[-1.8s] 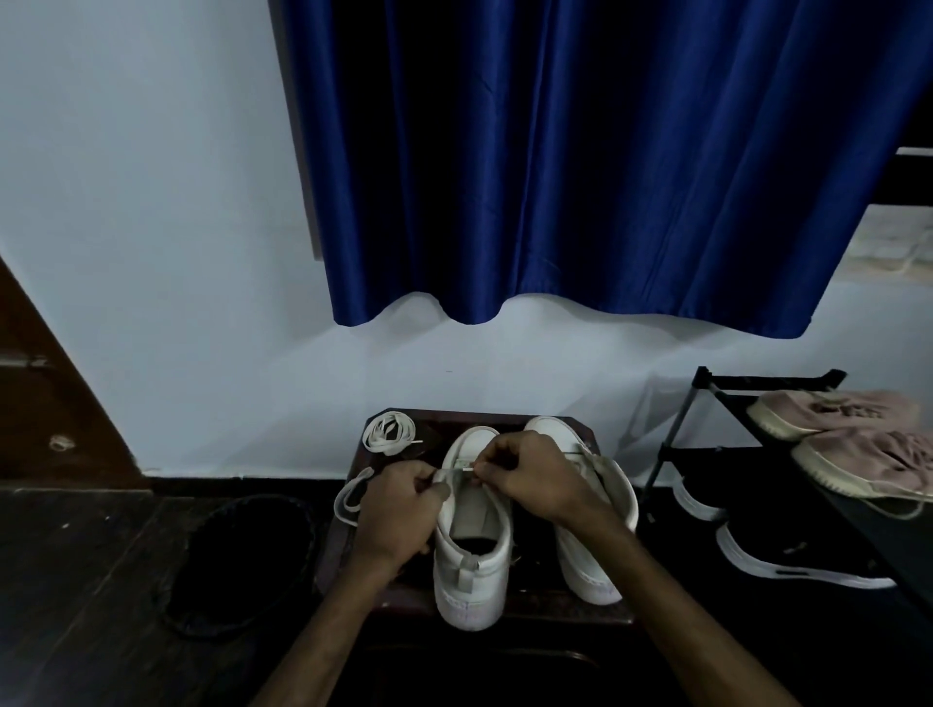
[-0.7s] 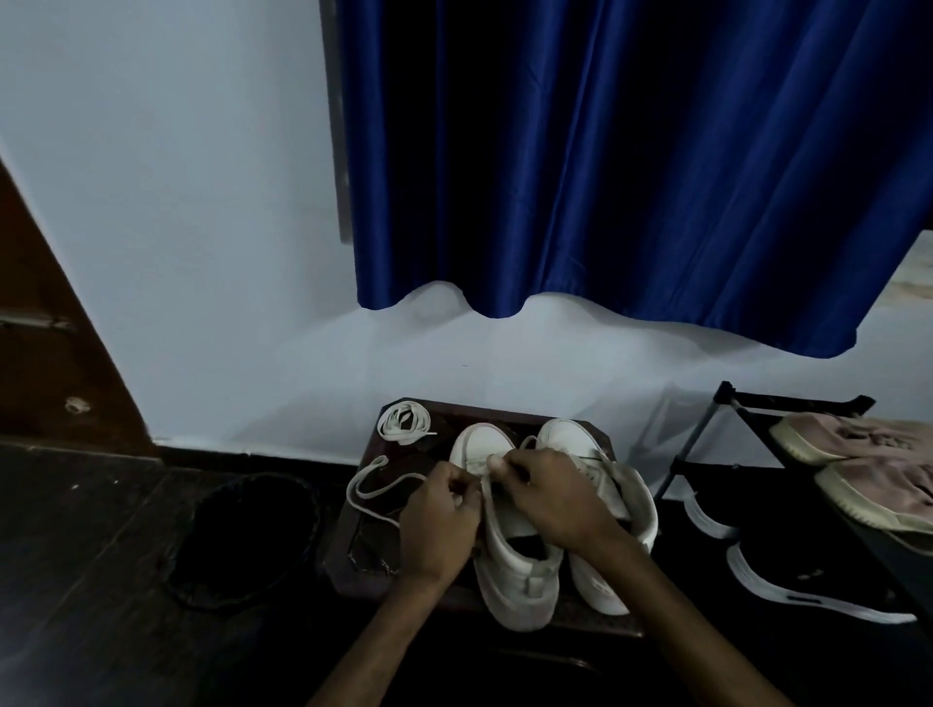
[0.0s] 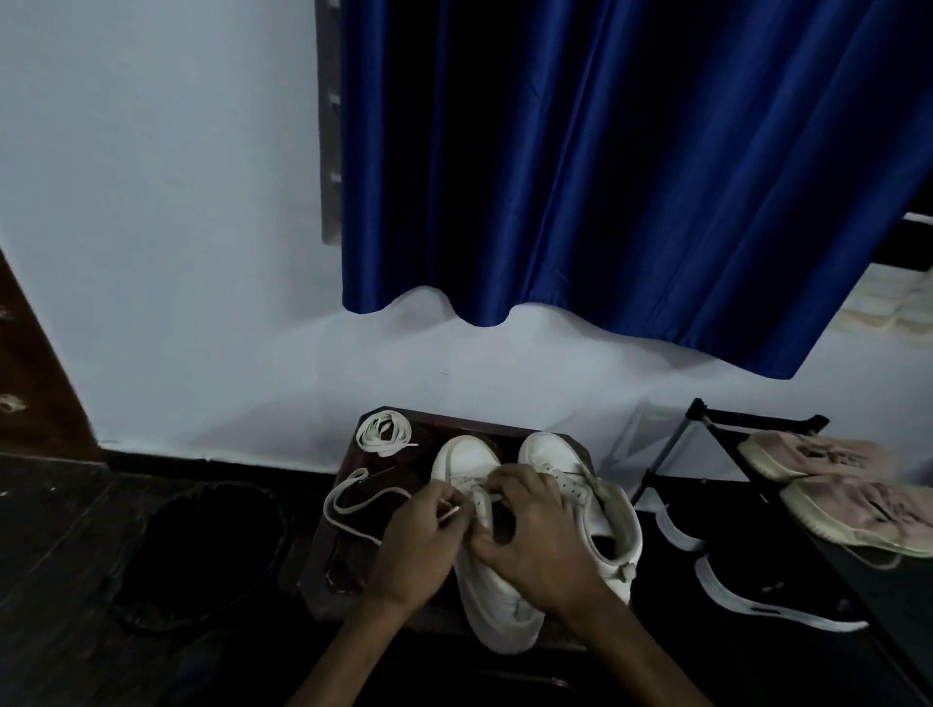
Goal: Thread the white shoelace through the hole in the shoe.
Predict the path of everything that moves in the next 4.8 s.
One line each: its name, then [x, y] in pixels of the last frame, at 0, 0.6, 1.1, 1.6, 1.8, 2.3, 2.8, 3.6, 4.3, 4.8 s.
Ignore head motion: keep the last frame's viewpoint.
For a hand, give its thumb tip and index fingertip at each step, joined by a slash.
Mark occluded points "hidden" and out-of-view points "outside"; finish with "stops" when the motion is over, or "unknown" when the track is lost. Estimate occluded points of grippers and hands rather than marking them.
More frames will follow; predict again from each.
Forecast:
white sneaker: [484, 545] [479, 544] [479, 545] [480, 544] [482, 543] [493, 538] [493, 538] [501, 547] [504, 548] [475, 545]
loose white shoelace: [455, 504] [405, 502] [438, 507] [428, 512] [425, 518] [391, 516] [410, 464] [421, 501] stops
left hand: [471, 500]/[468, 505] [320, 452]/[318, 482] [462, 513]/[464, 527] [428, 504]/[408, 541] [442, 572]/[413, 589] [429, 617]/[441, 560] [432, 568]/[423, 541] [508, 468]/[510, 476] [519, 482]/[519, 479] [505, 487]/[506, 485]
right hand: [470, 527]/[477, 487] [477, 525]/[499, 518] [476, 524]/[496, 515] [480, 522]/[500, 513] [480, 505]/[503, 484] [413, 506]/[402, 500] [458, 389]/[450, 388] [516, 496]/[524, 505] [542, 512]/[524, 496] [525, 519]/[507, 525]

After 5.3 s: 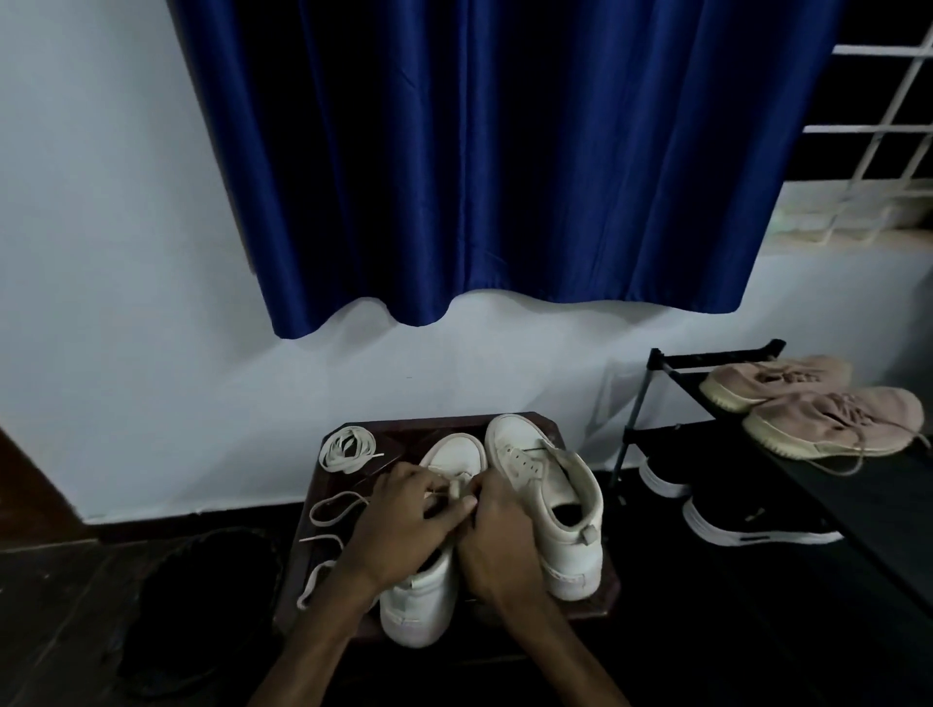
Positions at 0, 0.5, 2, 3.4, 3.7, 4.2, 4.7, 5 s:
loose white shoelace: [437, 499] [454, 496] [457, 507] [442, 490] [434, 486] [450, 477] [462, 469] [436, 505]
left hand: [472, 496]/[457, 500] [455, 503]/[452, 487] [453, 508]/[448, 487] [406, 484]/[407, 510] [359, 465]/[379, 485] [374, 452]/[372, 451] [389, 405]/[410, 443] [353, 510]/[362, 514]
right hand: [456, 490]/[468, 496] [467, 507]/[481, 509] [489, 611]/[497, 576] [453, 501]/[464, 493] [459, 496]/[464, 487] [467, 408]/[454, 399] [537, 287]/[530, 251] [505, 438]/[477, 435]

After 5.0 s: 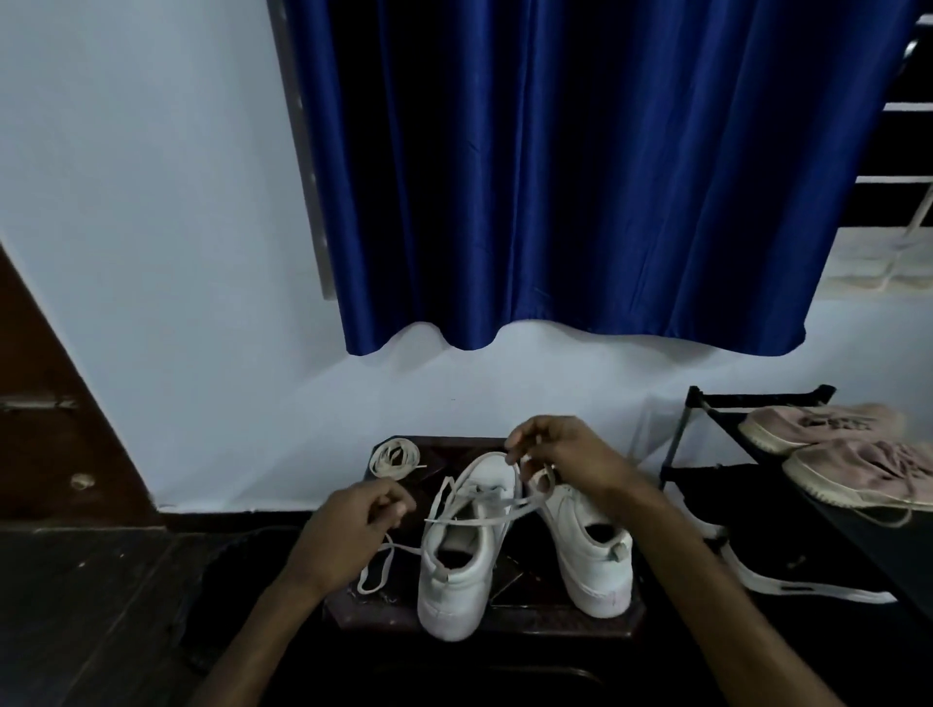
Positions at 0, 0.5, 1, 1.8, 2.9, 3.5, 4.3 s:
loose white shoelace: [474, 510] [479, 507] [449, 507] [488, 498] [495, 499] [490, 496] [497, 510]
left hand: [401, 508]/[408, 512] [375, 533]/[365, 534] [350, 460]/[348, 457] [494, 487]/[494, 483] [489, 492]/[492, 486] [473, 496]/[463, 495] [474, 520]/[464, 526]
right hand: [538, 455]/[513, 450] [535, 423]/[515, 420] [511, 449]/[524, 444] [502, 506]/[500, 511] [508, 505]/[499, 514] [512, 509]/[504, 507] [488, 547]/[495, 542]

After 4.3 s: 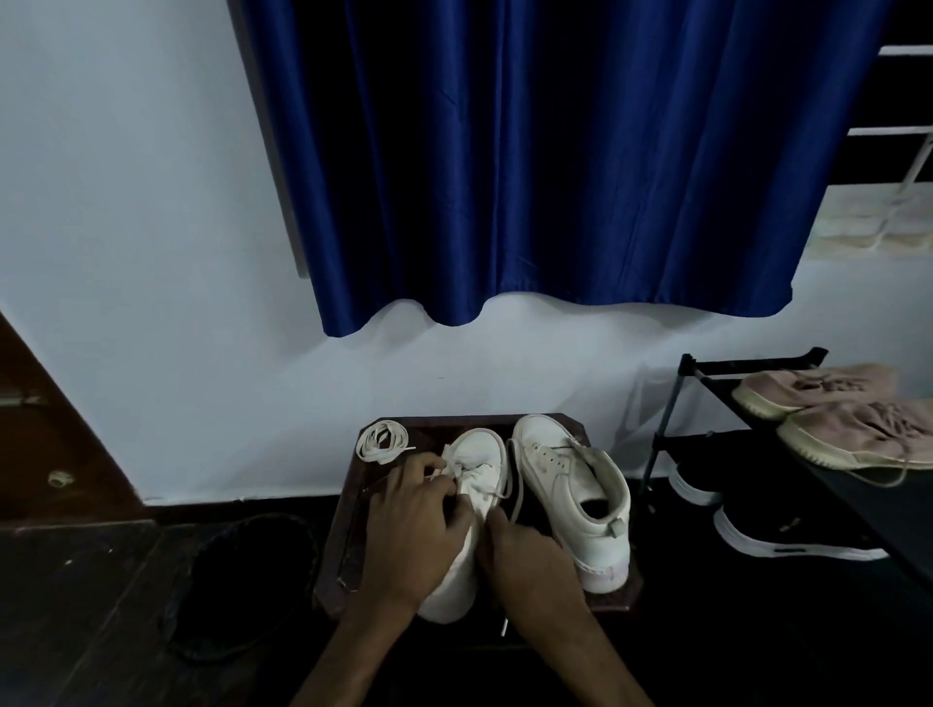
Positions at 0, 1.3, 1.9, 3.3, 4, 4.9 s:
loose white shoelace: [490, 490] [496, 529] [506, 519] [517, 473] [494, 490] [470, 507]
left hand: [465, 502]/[455, 507] [461, 505]/[456, 502] [458, 503]/[453, 497] [487, 434]/[495, 419] [437, 463]/[429, 459] [424, 465]/[420, 491]
right hand: [481, 528]/[488, 522] [498, 554]/[514, 545] [517, 530]/[528, 546] [562, 331]/[563, 338] [473, 407]/[475, 413] [433, 457]/[442, 458]

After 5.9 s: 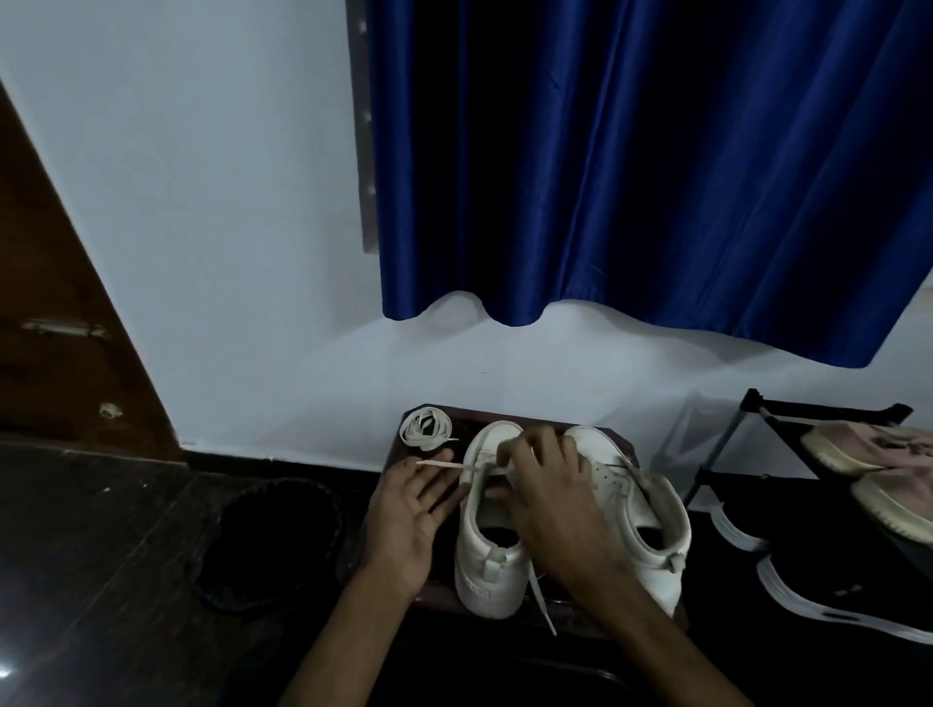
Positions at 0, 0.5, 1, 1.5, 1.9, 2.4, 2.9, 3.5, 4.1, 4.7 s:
white sneaker: [491, 522] [472, 514] [470, 509] [510, 541] stops
loose white shoelace: [466, 466] [432, 501] [397, 444] [447, 480] [490, 496] [551, 530] [600, 208] [603, 184] [582, 255] [509, 331]
left hand: [421, 459]/[436, 458] [345, 470]/[346, 476] [288, 417]/[290, 423] [334, 412]/[356, 422] [418, 479]/[413, 501] [315, 96]/[369, 72] outside outside outside/[677, 76] [575, 190]/[583, 237]
right hand: [499, 490]/[503, 463] [478, 496]/[496, 501] [478, 496]/[496, 506] [555, 525]/[542, 523] [556, 631]/[560, 628] [775, 234]/[752, 215] outside outside outside [584, 174]/[562, 264]

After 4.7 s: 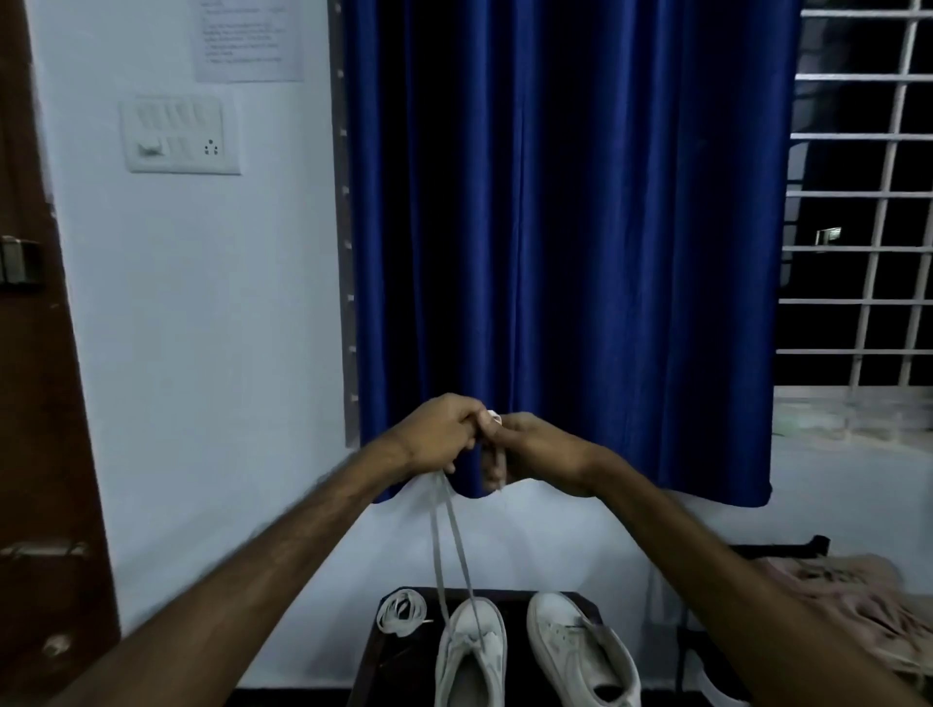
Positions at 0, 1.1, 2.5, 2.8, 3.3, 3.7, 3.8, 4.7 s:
white sneaker: [471, 673] [471, 673] [448, 681] stops
loose white shoelace: [449, 510] [473, 560] [453, 632] [481, 628] [489, 628] [492, 581] [488, 567] [488, 620]
left hand: [481, 416]/[490, 442] [467, 583]/[483, 591] [451, 637]/[444, 641] [451, 629]/[448, 656] [461, 640]/[467, 640] [470, 641]/[457, 655] [472, 636]/[460, 646] [472, 629]/[471, 649]
right hand: [479, 412]/[476, 463] [470, 485]/[434, 509] [454, 589]/[452, 604] [454, 630]/[459, 649] [474, 608]/[473, 636] [503, 536]/[508, 548] [510, 501]/[506, 512] [486, 603]/[474, 640]

